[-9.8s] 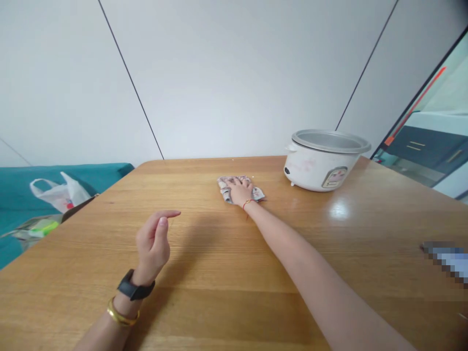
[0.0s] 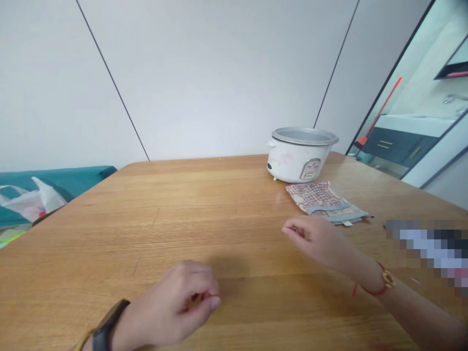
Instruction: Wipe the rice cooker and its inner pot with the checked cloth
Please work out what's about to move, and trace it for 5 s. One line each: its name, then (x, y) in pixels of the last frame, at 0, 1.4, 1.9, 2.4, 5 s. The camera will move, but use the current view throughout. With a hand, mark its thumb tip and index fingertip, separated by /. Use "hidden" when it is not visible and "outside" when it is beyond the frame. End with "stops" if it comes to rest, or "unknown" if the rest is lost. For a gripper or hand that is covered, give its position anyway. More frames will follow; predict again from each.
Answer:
white rice cooker: (300, 160) (300, 160) (290, 159) (279, 158) (161, 167)
metal inner pot: (304, 137) (304, 137) (293, 136) (282, 135) (157, 145)
left hand: (213, 297)/(210, 316) (190, 247)/(187, 261) (219, 206)/(214, 219) (254, 134)/(262, 140) unknown
right hand: (285, 229)/(290, 240) (347, 131)/(337, 140) unknown

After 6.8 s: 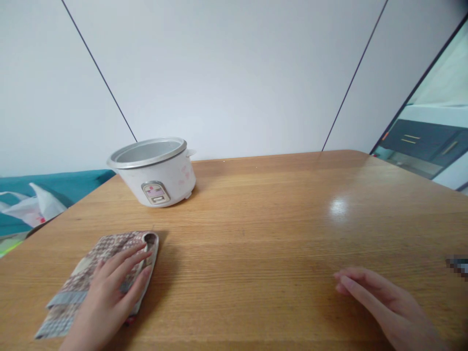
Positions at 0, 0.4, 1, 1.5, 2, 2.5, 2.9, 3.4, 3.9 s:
checked cloth: (101, 275) (99, 276) (101, 276) (117, 258) (116, 262) stops
left hand: (149, 273)/(151, 253) (148, 272)/(152, 255) (150, 263)/(148, 249) (155, 260)/(158, 241) (157, 270)/(161, 255) (156, 272)/(159, 261) (153, 272)/(158, 262) (153, 272)/(158, 265) (155, 274)/(160, 266)
right hand: (341, 280)/(337, 286) (343, 277)/(337, 282) (350, 272)/(344, 274) (346, 276)/(342, 279) (351, 274)/(344, 276) (354, 272)/(353, 279) (352, 271)/(351, 278) stops

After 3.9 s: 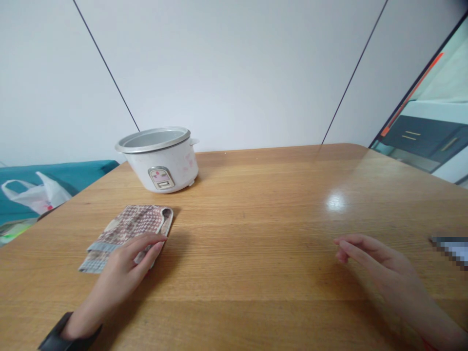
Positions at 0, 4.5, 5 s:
checked cloth: (128, 234) (213, 236) (291, 233)
left hand: (163, 245)/(167, 241) (196, 191)/(199, 190) unknown
right hand: (340, 243)/(337, 249) (221, 261)/(216, 247) (296, 259)/(281, 241)

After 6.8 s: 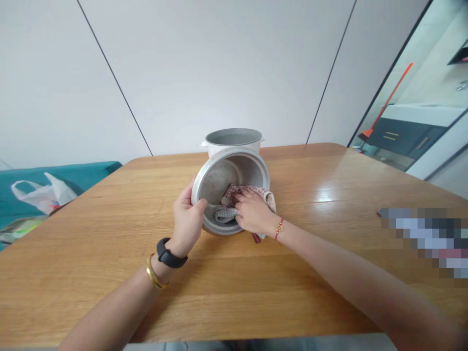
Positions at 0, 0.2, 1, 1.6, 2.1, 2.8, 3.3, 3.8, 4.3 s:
checked cloth: (245, 203) (228, 226) (234, 218) (247, 219) (246, 222) (263, 209) (272, 193) (243, 229) (228, 191)
metal inner pot: (231, 190) (228, 187) (229, 190) (235, 194) (237, 193) (235, 195) (235, 198) (246, 198) (248, 195)
left hand: (208, 200)/(208, 180) (206, 197)/(208, 180) (209, 208)/(200, 192) (210, 215)/(208, 197) (217, 219)/(212, 204) (207, 198)/(193, 194) (204, 210)/(208, 186) (211, 179)/(199, 194) (192, 183)/(193, 196)
right hand: (235, 213)/(234, 210) (215, 225)/(211, 220) (241, 236)/(234, 226) (247, 236)/(243, 230) (247, 233)/(241, 227) (255, 222)/(254, 220) (265, 202)/(258, 203) (248, 242)/(241, 244) (218, 209)/(205, 199)

